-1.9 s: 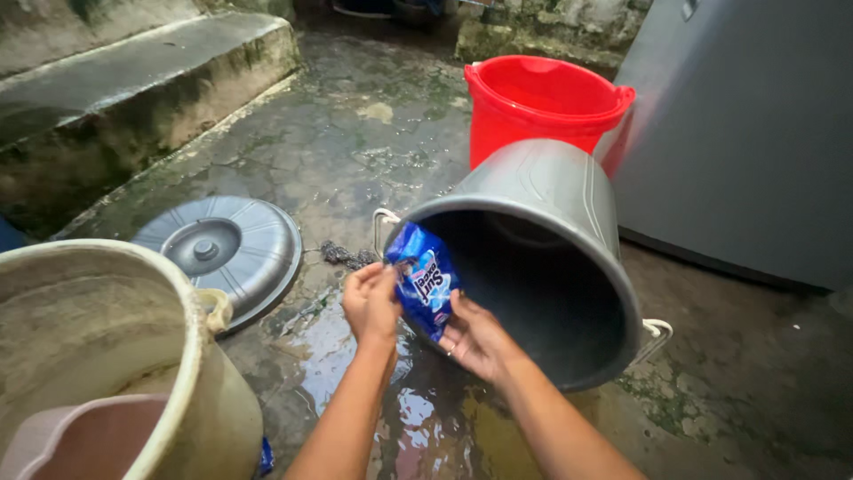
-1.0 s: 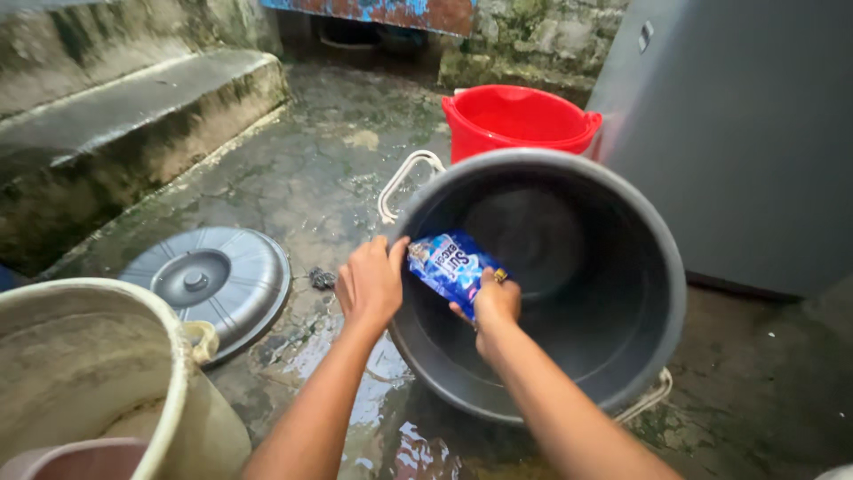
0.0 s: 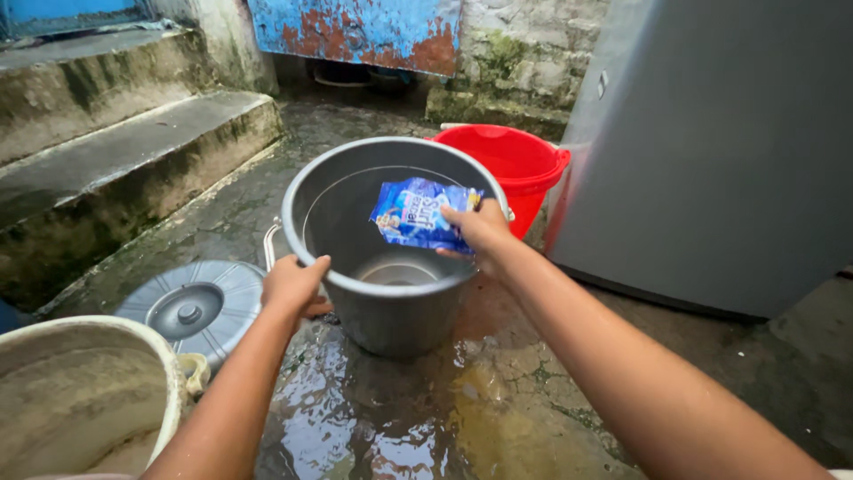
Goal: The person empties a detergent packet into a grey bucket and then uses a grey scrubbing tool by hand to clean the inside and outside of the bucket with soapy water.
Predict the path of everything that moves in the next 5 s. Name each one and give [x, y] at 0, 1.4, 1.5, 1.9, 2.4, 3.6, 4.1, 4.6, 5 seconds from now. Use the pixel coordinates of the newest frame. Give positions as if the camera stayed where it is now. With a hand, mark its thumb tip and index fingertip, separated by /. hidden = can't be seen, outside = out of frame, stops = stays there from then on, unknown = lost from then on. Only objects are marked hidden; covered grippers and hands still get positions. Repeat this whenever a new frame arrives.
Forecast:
blue detergent packet: [424, 216] [433, 178] [439, 184] [410, 198] [423, 195] [421, 171] [452, 165] [455, 172] [451, 188]
grey bucket with white handles: [395, 251] [404, 287] [403, 285] [405, 292] [404, 292] [408, 297] [406, 291] [427, 271] [379, 266]
left hand: [325, 260]/[320, 271] [325, 221]/[336, 209] [323, 224]/[337, 212] [325, 220]/[339, 213] [320, 219]/[339, 208] [321, 223]/[340, 212] [317, 247]/[297, 249] [317, 211]/[309, 203] [310, 211]/[301, 188]
right hand: [442, 209]/[449, 207] [443, 174]/[473, 150] [451, 183]/[467, 165] [422, 194]/[430, 179] [437, 193]/[447, 176] [432, 172]/[446, 160] [462, 160]/[467, 157] [466, 170]/[465, 166] [448, 207]/[471, 174]

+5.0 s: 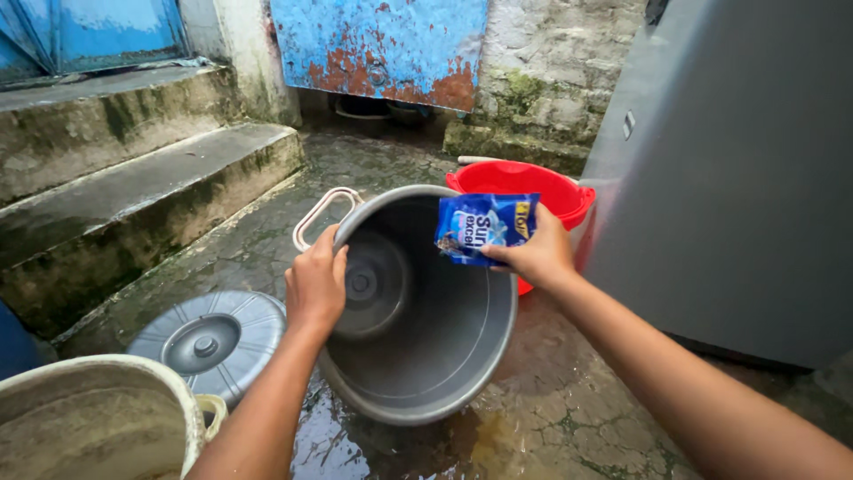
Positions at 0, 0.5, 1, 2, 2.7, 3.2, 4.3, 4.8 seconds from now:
blue detergent packet: [486, 228] [474, 234] [482, 236] [487, 226] [492, 211] [502, 208] [496, 225] [493, 225]
grey bucket with white handles: [411, 304] [424, 295] [416, 292] [404, 271] [424, 280] [415, 291] [425, 287] [430, 244]
left hand: [345, 248]/[336, 225] [333, 248]/[318, 231] [319, 253]/[302, 239] [340, 260]/[309, 261] [384, 288]/[293, 306] [416, 313]/[347, 375] [365, 265]/[363, 279] [398, 298]/[385, 297]
right hand: [484, 247]/[506, 214] [486, 255]/[506, 216] [495, 252]/[503, 216] [484, 247]/[498, 221] [492, 231]/[503, 209] [499, 226]/[508, 210] [496, 244]/[507, 222] [495, 244]/[504, 216]

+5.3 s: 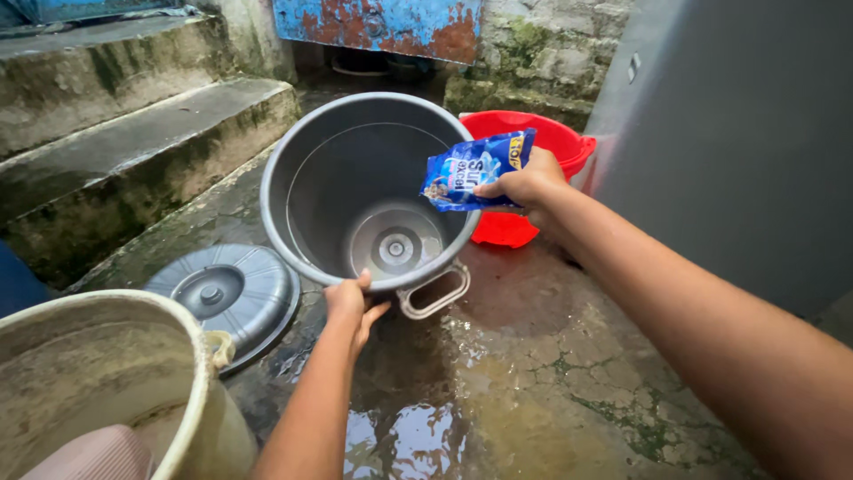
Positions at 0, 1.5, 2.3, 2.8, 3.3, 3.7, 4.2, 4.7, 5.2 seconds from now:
blue detergent packet: [477, 172] [443, 177] [488, 159] [455, 156] [444, 150] [408, 140] [448, 167] [441, 164] [467, 151]
grey bucket with white handles: [373, 203] [405, 225] [392, 225] [419, 219] [437, 231] [432, 229] [430, 221] [401, 254] [415, 251]
left hand: [368, 270]/[366, 275] [367, 306]/[339, 311] [315, 265]/[269, 273] [376, 299]/[382, 299] [357, 299]/[337, 301] [358, 304]/[338, 304] [362, 294]/[341, 296] [391, 254]/[360, 266] [397, 249]/[326, 262]
right hand: [478, 193]/[492, 167] [440, 192]/[450, 173] [483, 181]/[516, 154] [451, 177]/[472, 147] [437, 174]/[475, 144] [402, 162]/[440, 135] [444, 191]/[467, 163] [434, 181]/[455, 162] [459, 168]/[474, 154]

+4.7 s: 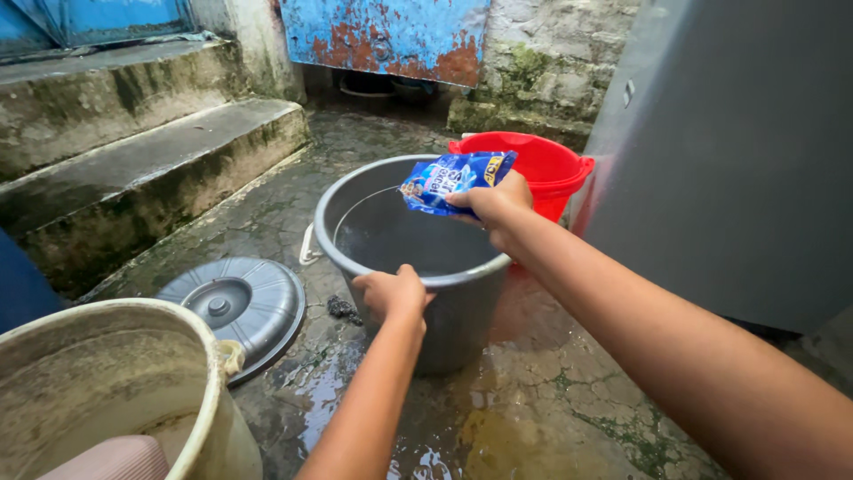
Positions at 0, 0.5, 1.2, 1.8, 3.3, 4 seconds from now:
blue detergent packet: [457, 183] [481, 171] [505, 167] [539, 155] [490, 146] [542, 154]
grey bucket with white handles: [417, 267] [430, 265] [434, 265] [439, 266] [464, 310] [463, 306]
left hand: [408, 267]/[378, 278] [413, 262]/[346, 274] [499, 275]/[473, 243] [437, 290]/[415, 277] [377, 234]/[368, 222] [375, 233]/[363, 230]
right hand: [451, 199]/[470, 181] [473, 187]/[488, 174] [494, 178]/[507, 172] [535, 159]/[537, 161] [482, 170]/[512, 131] [544, 179]/[567, 146]

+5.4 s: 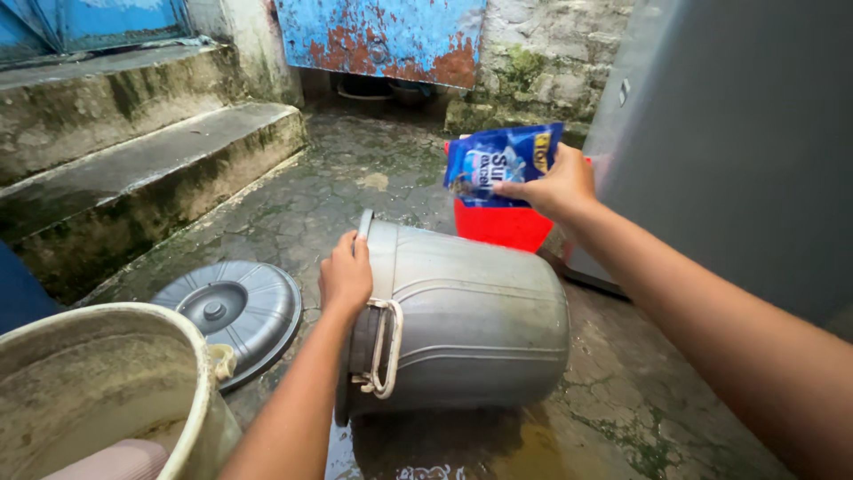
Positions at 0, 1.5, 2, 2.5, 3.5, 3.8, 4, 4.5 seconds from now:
blue detergent packet: [501, 165] [504, 186] [483, 181] [484, 186] [489, 211] [516, 202] [485, 211] [458, 241]
left hand: [362, 237]/[356, 232] [330, 274]/[321, 285] [374, 380]/[332, 265] [345, 281]/[345, 285] [372, 259]/[351, 234] [356, 286]/[306, 263] [370, 256]/[331, 255] [315, 305]/[318, 301]
right hand: [500, 190]/[521, 164] [508, 214]/[525, 184] [485, 208]/[500, 176] [490, 215]/[502, 186] [500, 234]/[507, 201] [521, 225]/[539, 193] [490, 235]/[500, 204] [461, 260]/[485, 242]

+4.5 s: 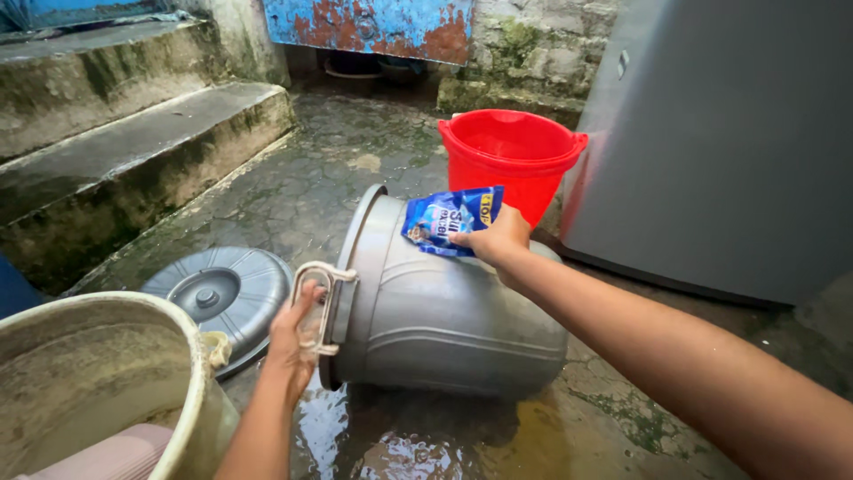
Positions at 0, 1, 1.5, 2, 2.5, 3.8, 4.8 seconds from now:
blue detergent packet: [450, 221] [514, 168] [500, 157] [488, 156] [507, 169] [502, 174] [547, 197]
grey bucket with white handles: [446, 304] [420, 332] [445, 319] [451, 319] [449, 318] [436, 296] [435, 316]
left hand: [307, 287]/[311, 283] [349, 228]/[355, 252] [369, 226]/[381, 248] [364, 219]/[362, 255] [355, 217]/[357, 235] [378, 262]/[358, 263] [345, 234]/[320, 244]
right hand: [454, 241]/[478, 222] [503, 174]/[512, 171] [492, 174]/[514, 162] [492, 179]/[508, 147] [513, 192]/[525, 161] [503, 196]/[524, 171] [544, 210]/[562, 185]

